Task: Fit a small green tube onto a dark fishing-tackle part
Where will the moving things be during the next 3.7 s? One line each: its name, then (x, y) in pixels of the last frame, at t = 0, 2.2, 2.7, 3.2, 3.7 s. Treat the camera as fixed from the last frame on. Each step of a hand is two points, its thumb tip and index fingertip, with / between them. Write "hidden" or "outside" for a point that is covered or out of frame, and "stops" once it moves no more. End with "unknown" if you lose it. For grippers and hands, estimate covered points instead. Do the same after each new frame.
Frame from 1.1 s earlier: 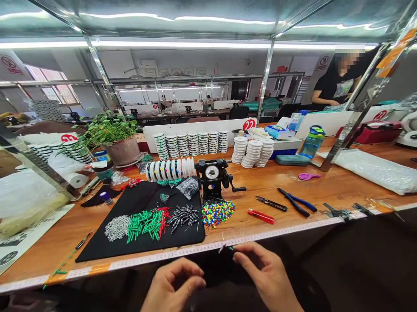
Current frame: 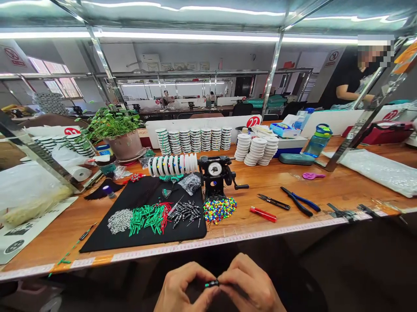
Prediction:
small green tube: (207, 285) (222, 290) (227, 294) (220, 288) (220, 290)
right hand: (223, 282)/(220, 285) (227, 292)/(223, 294) (229, 295)/(224, 296) (238, 293)/(231, 295) (236, 299)/(229, 297)

